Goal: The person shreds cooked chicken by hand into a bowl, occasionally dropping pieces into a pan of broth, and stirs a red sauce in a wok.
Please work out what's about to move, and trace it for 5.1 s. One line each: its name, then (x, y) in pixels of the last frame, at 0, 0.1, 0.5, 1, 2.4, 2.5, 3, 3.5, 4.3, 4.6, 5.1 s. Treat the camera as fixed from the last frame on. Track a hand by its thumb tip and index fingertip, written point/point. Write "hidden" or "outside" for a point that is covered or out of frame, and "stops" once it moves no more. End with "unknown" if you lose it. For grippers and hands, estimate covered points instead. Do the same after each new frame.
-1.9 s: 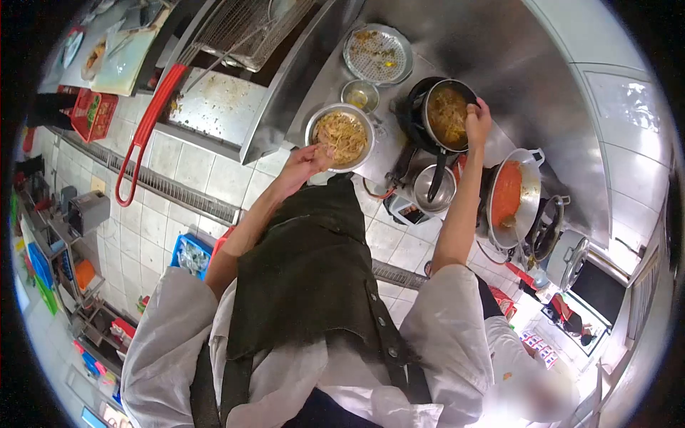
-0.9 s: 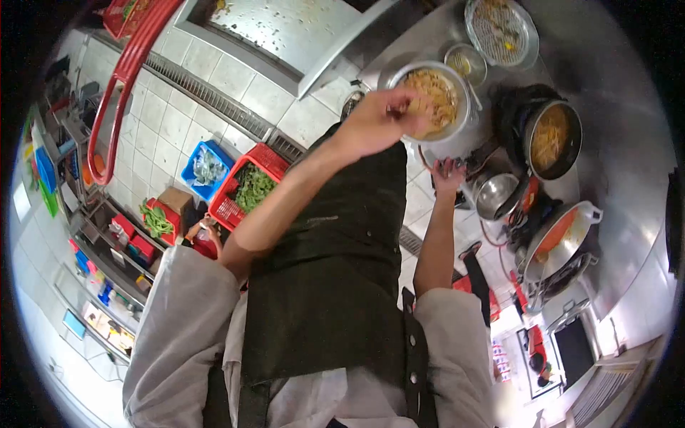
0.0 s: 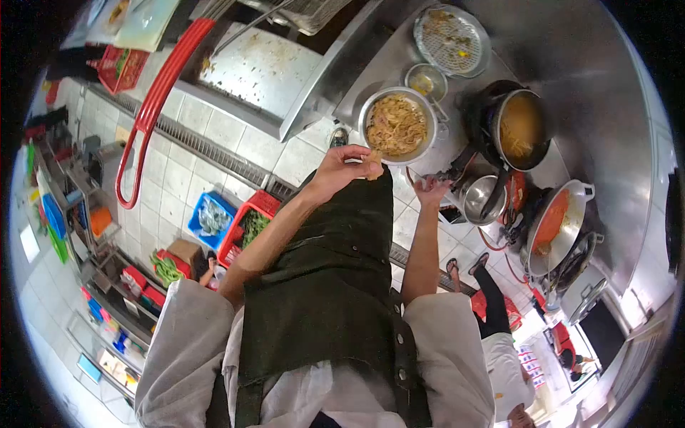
piece of cooked chicken: (374, 163) (389, 163) (410, 166) (421, 157) (453, 167) (449, 156) (442, 175) (409, 292) (403, 332) (426, 319) (471, 241)
left hand: (375, 167)/(376, 156) (389, 164)/(390, 153) (408, 167)/(407, 156) (417, 147)/(422, 143) (453, 156)/(456, 156) (452, 150)/(455, 150) (449, 155)/(450, 161) (416, 294)/(411, 292) (402, 333)/(401, 331) (425, 319)/(424, 318) (469, 239)/(470, 234)
right hand: (450, 179)/(436, 176) (444, 184)/(431, 177) (418, 176)/(416, 173) (432, 165)/(425, 165) (450, 171)/(453, 170) (449, 168)/(452, 167) (447, 199)/(446, 194) (413, 297)/(410, 295) (404, 330)/(404, 328) (423, 320)/(427, 319) (481, 250)/(479, 239)

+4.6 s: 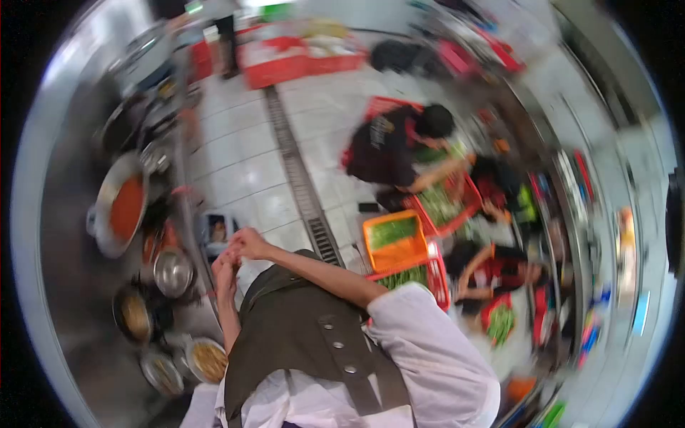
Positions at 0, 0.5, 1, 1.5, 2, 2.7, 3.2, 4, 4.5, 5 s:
piece of cooked chicken: (233, 248) (171, 334) (123, 329) (114, 332) (178, 367) (191, 380) (182, 389) (160, 370) (186, 354) (281, 372)
left hand: (234, 250)/(237, 246) (173, 332)/(173, 331) (124, 331)/(129, 332) (115, 334)/(116, 331) (174, 365)/(177, 362) (191, 381)/(191, 376) (183, 394)/(180, 387) (163, 367)/(162, 365) (183, 353)/(186, 346) (287, 370)/(285, 372)
right hand: (236, 250)/(233, 245) (164, 332)/(166, 335) (119, 315)/(118, 315) (114, 324)/(113, 323) (175, 363)/(176, 359) (191, 378)/(195, 380) (171, 385)/(176, 388) (159, 368)/(160, 368) (181, 358)/(184, 349) (277, 378)/(278, 376)

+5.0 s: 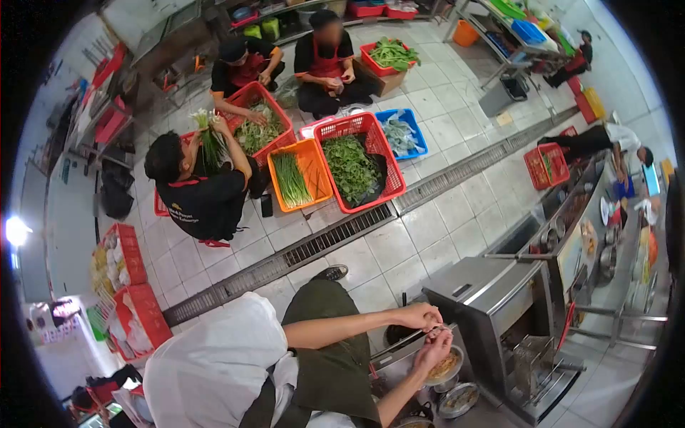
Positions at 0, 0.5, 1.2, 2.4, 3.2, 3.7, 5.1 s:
piece of cooked chicken: (439, 328) (438, 337) outside hidden hidden hidden hidden
left hand: (437, 325)/(439, 325) (433, 345)/(431, 343) outside outside (351, 315)/(348, 314) (358, 361)/(361, 358) (220, 327)/(222, 326)
right hand: (446, 332)/(444, 330) (444, 342)/(442, 336) outside outside outside outside outside

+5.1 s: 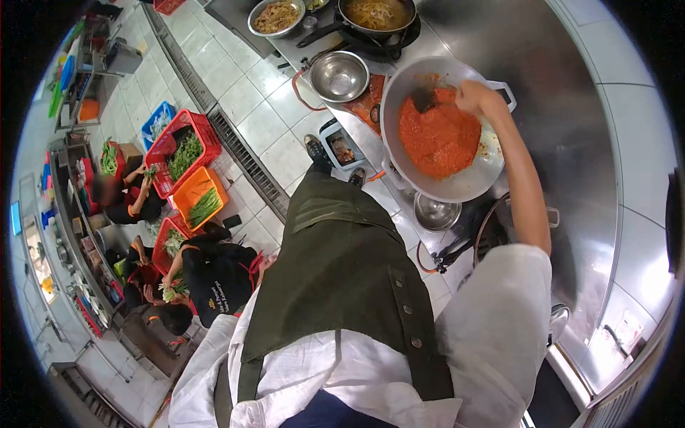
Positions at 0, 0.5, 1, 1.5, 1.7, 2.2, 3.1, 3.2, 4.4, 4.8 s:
piece of cooked chicken: hidden hidden hidden hidden hidden hidden hidden hidden (215, 118) (204, 62)
long metal spatula: (439, 97) (447, 101) (480, 193) (448, 132) (442, 150) (450, 141) (455, 143) (455, 185) (448, 180) (448, 180)
left hand: (274, 254)/(276, 251) (256, 225)/(255, 220) (266, 238)/(270, 237) (254, 221)/(253, 216) (258, 221)/(256, 216) (269, 235)/(270, 232) (267, 244)/(265, 241) (258, 231)/(258, 229) (217, 116)/(223, 111) (206, 59)/(212, 58)
right hand: (462, 99)/(464, 100) (464, 113)/(462, 105) (498, 230)/(498, 220) (446, 166)/(454, 153) (460, 193)/(459, 179) (462, 177)/(463, 163) (467, 184)/(470, 175) (461, 215)/(463, 204) (225, 116)/(226, 112) (228, 55)/(230, 56)

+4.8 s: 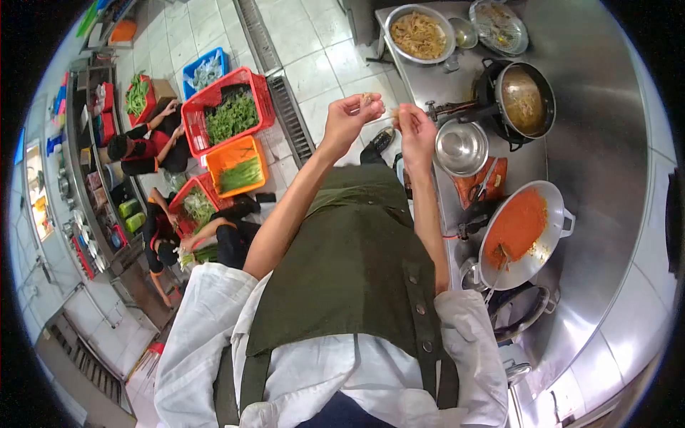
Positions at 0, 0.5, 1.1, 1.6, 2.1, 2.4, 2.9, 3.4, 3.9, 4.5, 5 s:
piece of cooked chicken: (369, 102) (333, 136) (315, 103) (356, 52) (420, 1) outside (502, 1) (485, 83) (488, 122) (487, 83) (465, 50)
left hand: (377, 103)/(380, 99) (341, 137)/(342, 132) (313, 102)/(324, 99) (358, 52)/(367, 55) outside outside (506, 3)/(503, 8) (478, 84)/(468, 83) (484, 122)/(476, 116) (494, 90)/(485, 89) (494, 58)/(488, 62)
right hand: (403, 110)/(399, 107) (342, 134)/(340, 133) (324, 106)/(328, 100) (375, 56)/(373, 54) (440, 10)/(429, 4) (477, 18)/(469, 13) (548, 68)/(555, 78) (490, 91)/(493, 87) (461, 171)/(464, 166) (404, 191)/(408, 189) (419, 164)/(414, 160)

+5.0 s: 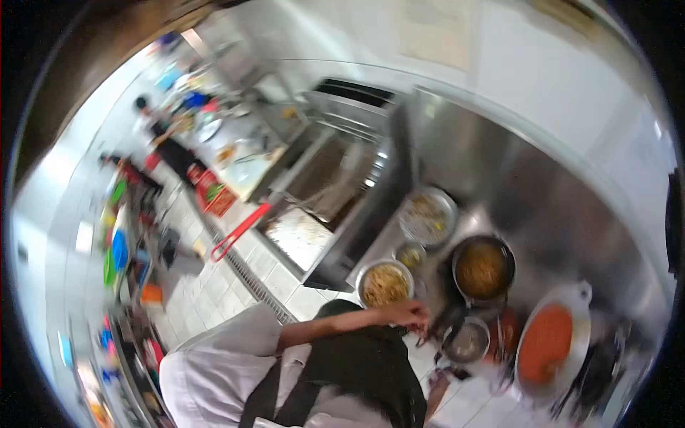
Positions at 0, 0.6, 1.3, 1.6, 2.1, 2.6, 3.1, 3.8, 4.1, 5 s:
piece of cooked chicken: (407, 326) (380, 308) (337, 329) (339, 354) (308, 323) (292, 303) hidden hidden hidden hidden
left hand: (425, 323)/(424, 328) (378, 306)/(377, 306) (329, 332)/(335, 333) (334, 355)/(341, 354) (306, 326)/(308, 324) (285, 305)/(286, 305) (287, 315)/(293, 313) (175, 120)/(178, 122) (190, 79)/(188, 72) (181, 72)/(180, 72)
right hand: (443, 373)/(439, 371) (381, 311)/(385, 304) (344, 333)/(349, 326) (344, 358)/(349, 352) (308, 326)/(311, 323) (302, 300)/(299, 297) (312, 297)/(305, 304) (262, 272)/(258, 281) (269, 283)/(263, 291) (249, 240)/(245, 248)

